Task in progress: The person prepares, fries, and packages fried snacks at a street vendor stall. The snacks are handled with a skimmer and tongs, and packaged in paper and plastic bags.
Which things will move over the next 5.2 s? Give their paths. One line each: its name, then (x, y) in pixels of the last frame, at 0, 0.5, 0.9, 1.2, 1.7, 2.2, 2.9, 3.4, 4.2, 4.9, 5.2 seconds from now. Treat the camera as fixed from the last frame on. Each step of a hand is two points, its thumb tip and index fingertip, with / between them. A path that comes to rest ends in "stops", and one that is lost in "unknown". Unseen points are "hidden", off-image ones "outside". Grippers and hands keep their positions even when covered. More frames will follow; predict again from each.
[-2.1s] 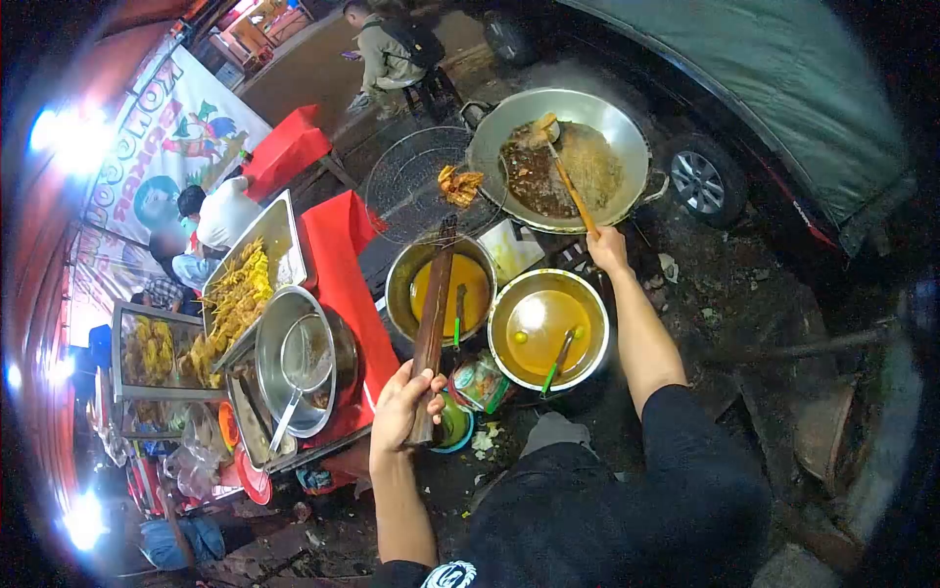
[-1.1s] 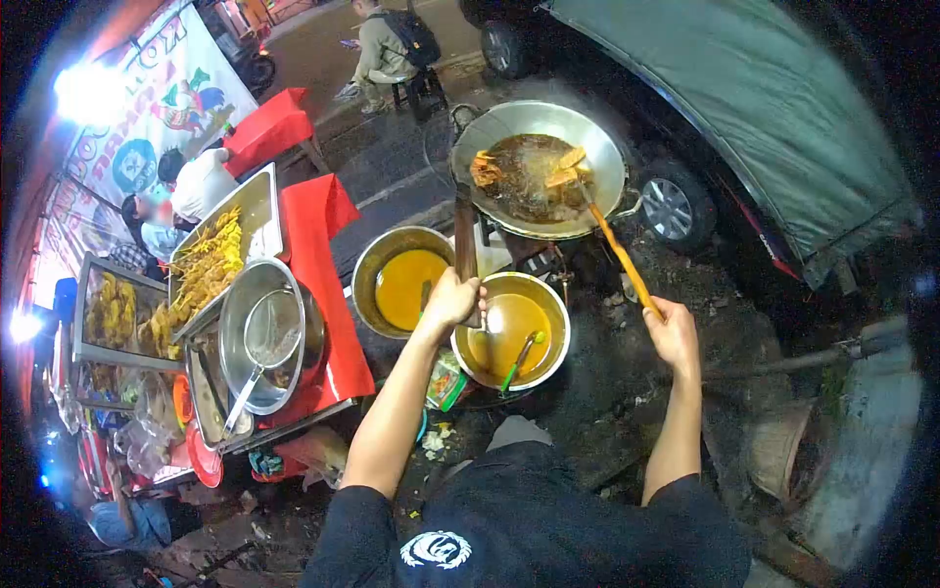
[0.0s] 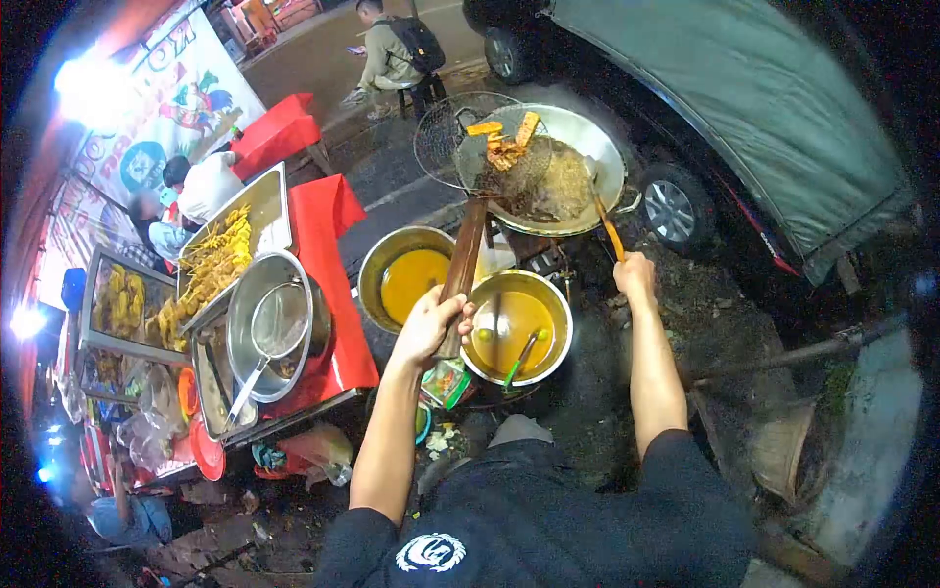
wire mesh skimmer with wooden handle: (476, 198) (477, 205) (475, 206) (462, 199) (240, 308) (247, 391) stops
long wooden-handled spatula: (605, 220) (601, 207) (596, 220) (567, 247) (345, 350) (246, 478) (261, 438) stops
fried chicken piece: (504, 153) (501, 164) (507, 152) (506, 128) (271, 207) (269, 297) (265, 290) stops
fried tempeh slice: (526, 129) (523, 143) (528, 129) (525, 97) (274, 154) (261, 265) stops
fried golden snack slice: (485, 129) (482, 143) (485, 133) (476, 111) (234, 198) (242, 292) stops
left hand: (464, 297)/(469, 294) (464, 303)/(467, 297) (456, 305)/(459, 304) (424, 327)/(433, 318) (275, 512)/(281, 480) (259, 512)/(273, 498) (319, 560)/(326, 559) (259, 546)/(268, 544) (132, 480)/(132, 474) (68, 400)/(67, 393) (67, 391)/(66, 384)
right hand: (623, 264)/(623, 262) (623, 256)/(623, 252) (624, 281)/(627, 274) (612, 306)/(607, 308) (499, 401)/(492, 378) (320, 512)/(326, 478) (430, 487)/(430, 489) (362, 470)/(364, 465) (96, 444)/(91, 437) (67, 393)/(65, 390) (65, 384)/(64, 381)

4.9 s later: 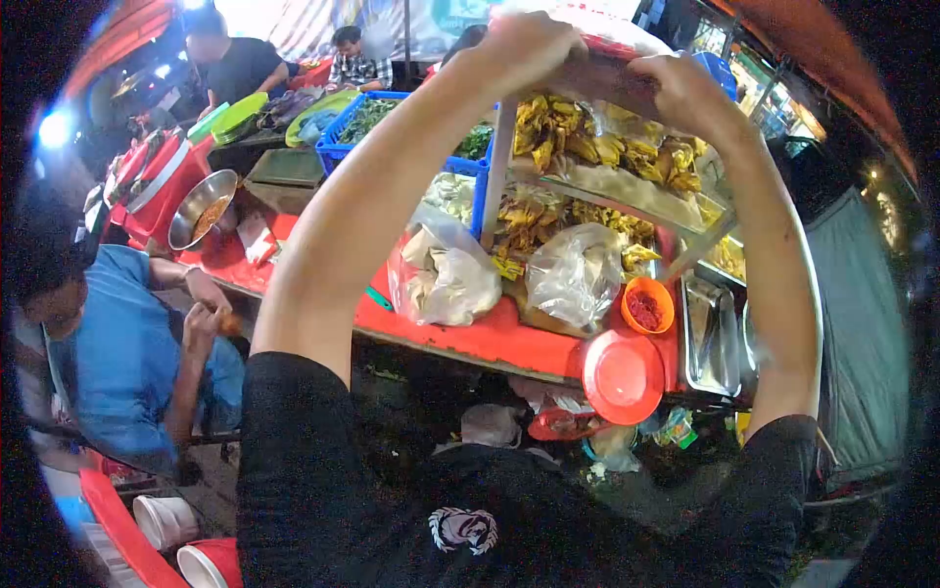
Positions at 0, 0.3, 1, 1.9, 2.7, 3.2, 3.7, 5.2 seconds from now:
brown wrapping paper sheet: hidden hidden (614, 21) (597, 104) (649, 434) (668, 369) (644, 425) (706, 342)
black tongs: (694, 336) (694, 336) (694, 336) (694, 336) (694, 336) (694, 336) (696, 322) (816, 322)
left hand: (566, 50)/(575, 48) (568, 46)/(580, 42) (598, 24)/(597, 38) (618, 141)/(622, 122) (621, 342)/(621, 310) (610, 383)/(630, 362) (619, 441)/(624, 416) (683, 293)/(696, 289)
right hand: (664, 84)/(631, 61) (659, 72)/(629, 52) (650, 62)/(628, 47) (691, 124)/(680, 103) (712, 458)/(717, 435) (702, 360)/(711, 348) (697, 344)/(716, 341) (839, 343)/(835, 334)

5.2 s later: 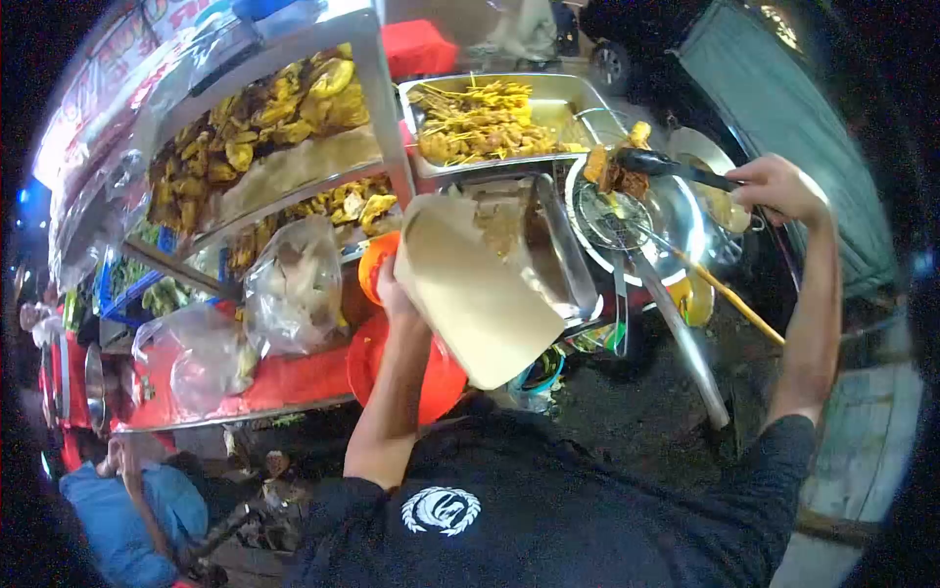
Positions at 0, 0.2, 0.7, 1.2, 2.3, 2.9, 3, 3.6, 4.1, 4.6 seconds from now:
fried chicken piece: (617, 173) (554, 204) (406, 268) hidden (318, 321) (215, 401) (187, 400) (116, 479) (171, 475) (188, 468)
fried tempeh slice: (639, 137) (639, 137) (639, 137) (628, 157) (383, 264) (223, 414) (222, 420) (213, 456) (208, 488) hidden
fried golden snack slice: (598, 166) (598, 166) (598, 166) (611, 168) (384, 235) hidden hidden hidden (198, 473) hidden
brown wrapping paper sheet: (470, 294) (491, 262) (443, 303) hidden (363, 368) (237, 436) (222, 448) (134, 483) (173, 482) (185, 478)
black tongs: (683, 172) (641, 197) (662, 167) (639, 181) (498, 283) (514, 261) (506, 262) (482, 294) stops
left hand: (390, 254)/(417, 233) (401, 237)/(426, 212) (386, 275)/(394, 257) unknown
right hand: (739, 200)/(727, 182) (720, 221)/(704, 189) (681, 187)/(699, 176) (656, 201)/(669, 218) (567, 330)/(578, 335) (502, 304)/(542, 299) (503, 302)/(541, 299) (218, 546)/(182, 517) (192, 549)/(169, 489) (211, 500)/(177, 478)

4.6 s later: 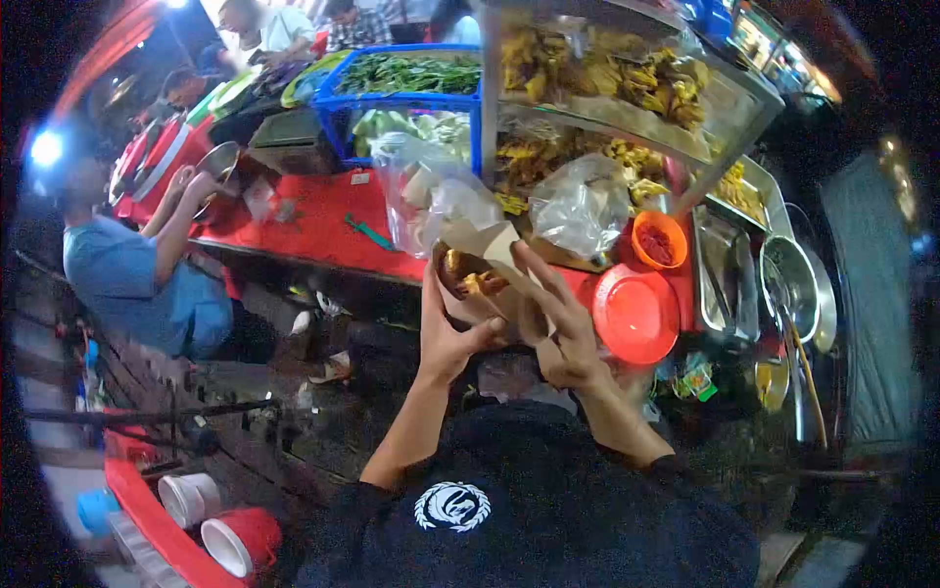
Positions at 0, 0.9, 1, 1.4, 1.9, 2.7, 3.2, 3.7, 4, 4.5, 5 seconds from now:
fried chicken piece: (470, 276) (521, 294) (536, 312) (514, 307) (497, 323) (472, 346) hidden hidden hidden hidden hidden
brown wrapping paper sheet: (488, 279) (530, 318) (537, 334) (531, 332) (447, 324) (490, 358) (440, 306) (607, 333) (568, 293) (419, 156) (429, 163)
clear plastic bag of wrapped packets: (433, 198) (433, 198) (433, 198) (433, 198) (433, 198) (433, 198) (433, 198) (433, 198) (433, 198) (415, 203) (406, 192)
left hand: (501, 324)/(445, 246) (532, 348)/(513, 277) (532, 368)/(527, 295) (541, 359)/(513, 304) (474, 361)/(427, 288) (514, 390)/(490, 337) (451, 315)/(402, 293) (601, 358)/(596, 299) (419, 199)/(414, 181) (372, 156)/(385, 151) (365, 147)/(378, 137)
right hand: (520, 321)/(514, 267) (656, 233)/(658, 232) (665, 235)/(667, 237) (665, 228)/(661, 217) (583, 269)/(575, 265) (531, 404)/(511, 332) (583, 396)/(559, 369) (628, 352)/(593, 319) (600, 304)/(582, 286) (412, 181)/(435, 161) (440, 183)/(443, 147)

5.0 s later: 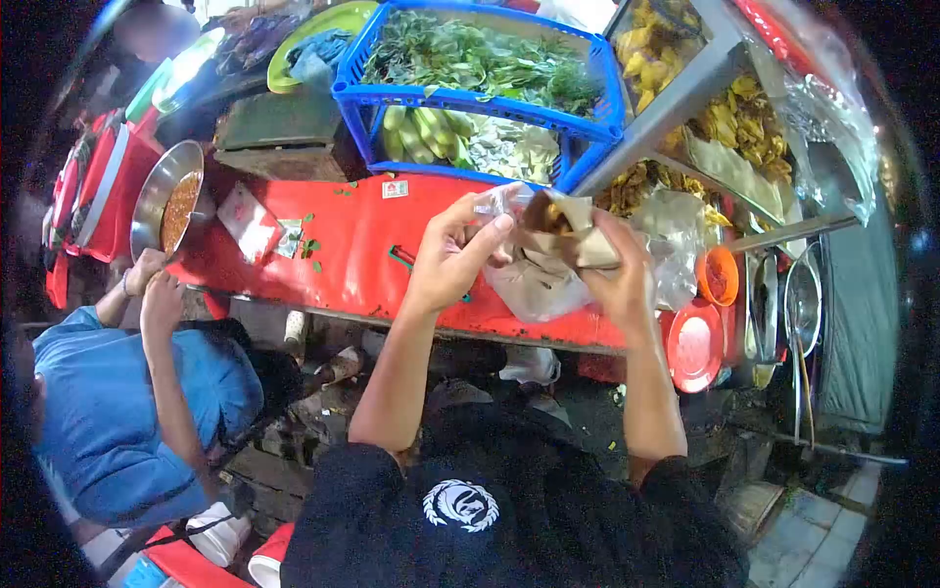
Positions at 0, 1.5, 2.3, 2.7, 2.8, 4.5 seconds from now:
brown wrapping paper sheet: (570, 232) (519, 202) hidden hidden hidden hidden
clear plastic bag of wrapped packets: (529, 265) (509, 222) (432, 225) (433, 223) (433, 213) (433, 213)
clear plastic bag of wrapped packets: (670, 247) (670, 247) (670, 247) (666, 246) (661, 250) (514, 296)
left hand: (504, 223)/(514, 198) (466, 230)/(467, 234) (378, 220)/(371, 224) (399, 233)/(375, 215) (451, 238)/(413, 217) (459, 332)/(466, 328)
right hand: (586, 265)/(595, 216) (582, 255)/(593, 239) (507, 292)/(510, 259) (681, 270)/(711, 253) (684, 282)/(686, 277) (572, 239)/(556, 233)

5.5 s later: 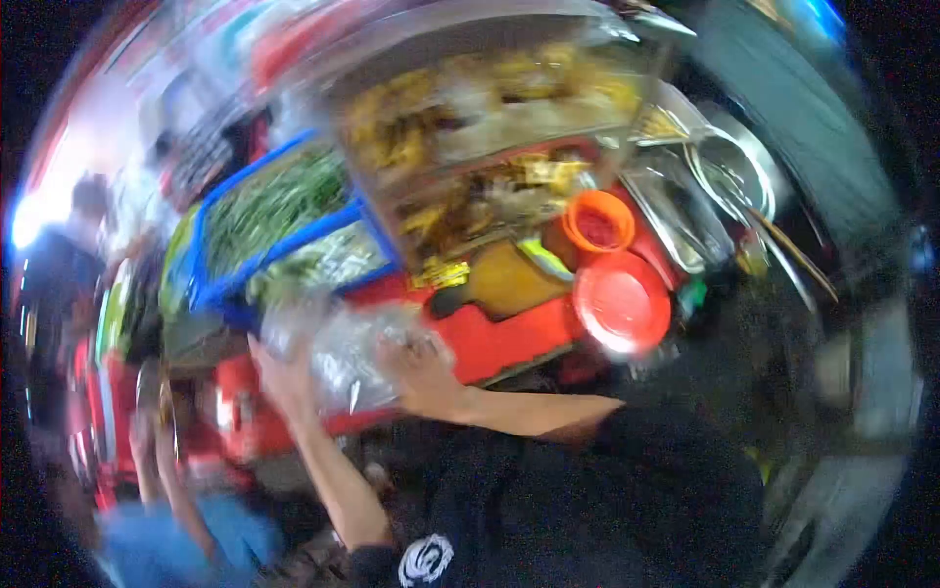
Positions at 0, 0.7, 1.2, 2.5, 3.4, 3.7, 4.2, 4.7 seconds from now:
clear plastic bag of wrapped packets: (374, 357) (286, 376) (334, 379) stops
wooden cutting board: (507, 279) (507, 279) (507, 279) (530, 427) (638, 502) (628, 500) (486, 491) (437, 446)
knife with yellow-green handle: (545, 260) (545, 260) (545, 260) (514, 448) (667, 508) (663, 512) (549, 382) (485, 322)
left hand: (302, 345)/(263, 339) (200, 366)/(197, 353) (268, 396)/(239, 388) (473, 471)/(456, 450) (590, 516)/(603, 494) (571, 520)/(578, 496) (433, 526)/(418, 498) (389, 497)/(368, 466)
right hand: (398, 398)/(385, 345) (310, 347)/(302, 326) (490, 294)/(491, 267) (556, 483)/(564, 483) (653, 539)/(648, 540) (650, 518)/(647, 521) (577, 432)/(577, 422) (505, 349)/(516, 348)

